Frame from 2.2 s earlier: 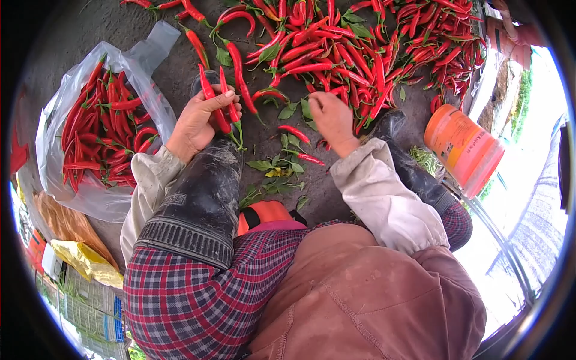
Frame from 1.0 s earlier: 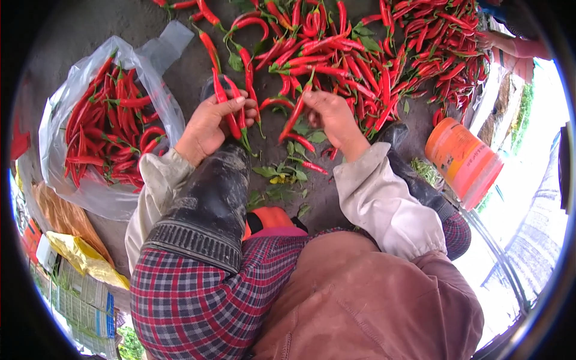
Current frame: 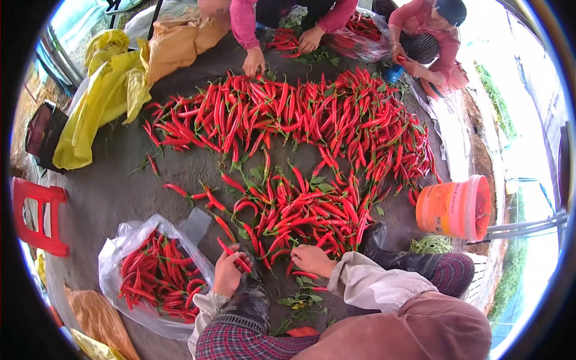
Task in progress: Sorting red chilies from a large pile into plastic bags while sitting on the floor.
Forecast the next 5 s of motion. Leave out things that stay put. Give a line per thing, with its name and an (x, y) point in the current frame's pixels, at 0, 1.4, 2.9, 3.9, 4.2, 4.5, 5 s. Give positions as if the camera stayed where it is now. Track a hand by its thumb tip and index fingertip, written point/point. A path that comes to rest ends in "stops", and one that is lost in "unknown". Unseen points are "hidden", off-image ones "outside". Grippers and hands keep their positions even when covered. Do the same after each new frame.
heap of red chilies: (225, 115) (225, 115) (248, 158) (239, 176) (250, 203) (237, 203) (243, 192)
pair of slim red chilies: hidden hidden hidden (147, 131) (147, 131) (145, 139) (210, 142)
left hand: (239, 254)/(238, 247) (169, 191)/(157, 180) (251, 153)/(246, 140) (218, 140)/(209, 133) (232, 180)/(231, 160) (145, 137)/(132, 135) (198, 163)/(202, 152)
right hand: (294, 258)/(296, 256) (285, 183)/(290, 168) (285, 181)/(287, 175) (289, 181)/(286, 175) (287, 183)/(288, 179) stops

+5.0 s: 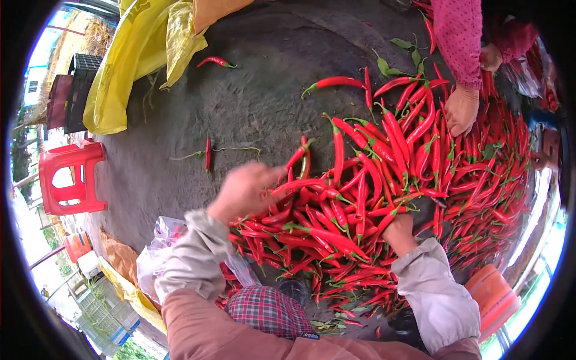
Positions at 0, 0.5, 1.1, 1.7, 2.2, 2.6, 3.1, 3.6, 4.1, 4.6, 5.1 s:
heap of red chilies: (320, 211) (321, 213) (318, 208) (301, 210) stops
curved red chili: (214, 60) (251, 87) (308, 155) hidden hidden hidden hidden hidden hidden hidden hidden
bunch of long red chilies: hidden hidden hidden hidden hidden (292, 289) (285, 275) (288, 283) (287, 287) (285, 293) (281, 291)
long red chili: hidden hidden hidden hidden hidden hidden (340, 240) (322, 262) hidden hidden hidden
left hand: (268, 178)/(277, 162) (254, 74)/(250, 72) (307, 186)/(312, 172) (312, 314)/(327, 301) (316, 303)/(320, 292) (301, 291)/(303, 283) (283, 277)/(287, 267) (288, 285)/(294, 273) (286, 286)/(288, 277) (287, 288)/(288, 283) (277, 289)/(287, 276)
right hand: (380, 217)/(380, 214) (377, 218)/(377, 213) (376, 211)/(377, 210) (370, 200)/(374, 198) (375, 270)/(387, 255) (322, 258)/(330, 250) (358, 255)/(367, 246) (343, 272)/(344, 273) (335, 273)/(340, 268) (356, 240)/(359, 232) (356, 248)/(361, 244)

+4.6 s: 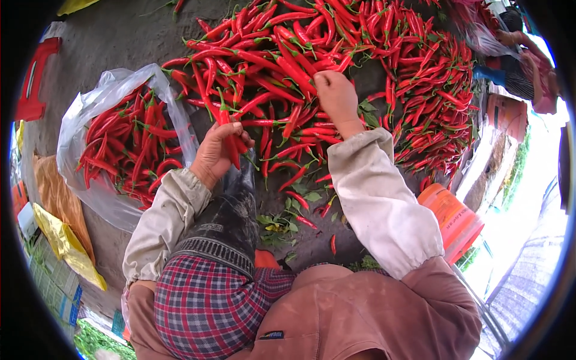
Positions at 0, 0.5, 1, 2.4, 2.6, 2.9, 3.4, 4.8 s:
few long red chilies: hidden hidden hidden (288, 65) (292, 60) (285, 63) (306, 91) (241, 115)
left hand: (236, 125)/(237, 123) (222, 128)/(236, 116) (228, 121)/(240, 113) (239, 128)/(239, 118) (241, 128)/(242, 117) (238, 129)/(239, 119) (241, 126)/(243, 115) (231, 135)/(235, 130)
right hand: (315, 79)/(317, 76) (315, 88)/(317, 94) (316, 81)/(319, 87) (295, 90)/(297, 91) (305, 55)/(310, 59) (286, 64)/(298, 60) (323, 102)/(301, 107) (238, 155)/(240, 143)

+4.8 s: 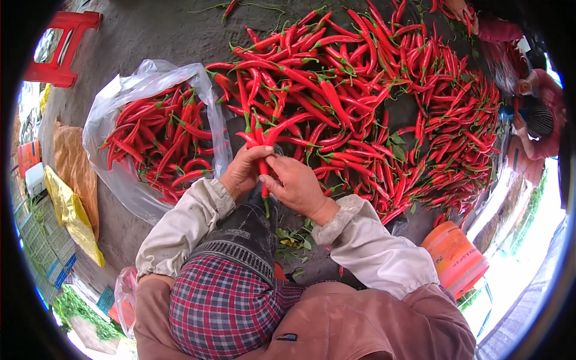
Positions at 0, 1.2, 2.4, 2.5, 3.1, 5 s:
bunch of long red chilies: (260, 153) (250, 159) (248, 162) stops
left hand: (267, 148)/(271, 143) (247, 152)/(255, 140) (253, 155)/(254, 147) (252, 155)/(253, 147) (248, 150)/(248, 145) (251, 151)/(253, 148)
right hand: (271, 168)/(274, 157) (293, 136)/(286, 137) (293, 142)/(297, 134) (315, 123)/(319, 117) (391, 60)/(402, 47) (395, 73)/(394, 69)

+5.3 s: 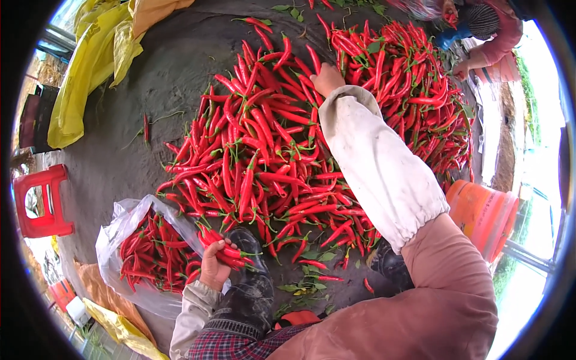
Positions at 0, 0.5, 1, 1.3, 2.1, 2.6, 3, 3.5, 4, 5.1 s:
bunch of long red chilies: (225, 249) (228, 245) (222, 238) (222, 243) stops
handful of red chilies: (312, 72) (248, 125) hidden hidden hidden hidden hidden hidden hidden hidden
red chili: hidden hidden hidden hidden (278, 90) (319, 86) hidden hidden hidden hidden
handful of red chilies: hidden hidden hidden hidden hidden hidden (292, 82) (300, 125) (260, 190) hidden
left hand: (222, 243)/(222, 238) (227, 239)/(227, 231) (228, 240)/(228, 226) (220, 247)/(224, 227) (222, 245)/(225, 229) (221, 247)/(224, 231) (219, 247)/(222, 233) (218, 247)/(221, 233) (219, 248)/(223, 234) (221, 247)/(226, 238)
right hand: (312, 74)/(320, 69) (263, 146)/(256, 115) (239, 251)/(240, 228) (300, 159)/(303, 158) (284, 105)/(288, 102) (312, 98)/(314, 95) (290, 95)/(293, 90) (295, 144)/(293, 130) (263, 206)/(267, 192) (288, 216)/(289, 205)

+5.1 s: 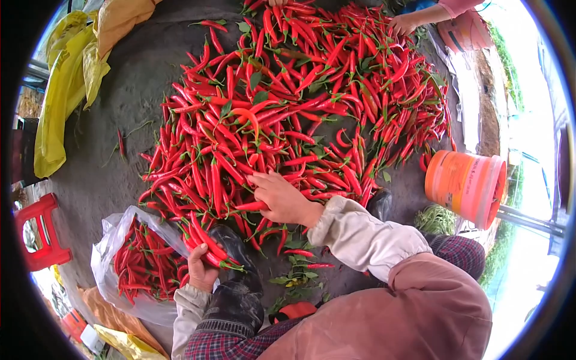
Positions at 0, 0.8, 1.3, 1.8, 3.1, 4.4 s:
bunch of long red chilies: (205, 245) (209, 241) (207, 245) (210, 244) (208, 233) (209, 239)
handful of red chilies: hidden (316, 67) (287, 162) hidden hidden hidden
handful of red chilies: hidden hidden hidden (316, 104) (277, 176) (290, 127)
left hand: (204, 245)/(208, 237) (207, 246)/(209, 235) (204, 247)/(207, 235) (208, 246)/(209, 235) (207, 234)/(211, 219) (210, 240)/(211, 225)
right hand: (263, 206)/(262, 195) (302, 76)/(316, 72) (289, 178)/(284, 165) (322, 100)/(322, 99) (295, 173)/(261, 182) (285, 138)/(288, 131)

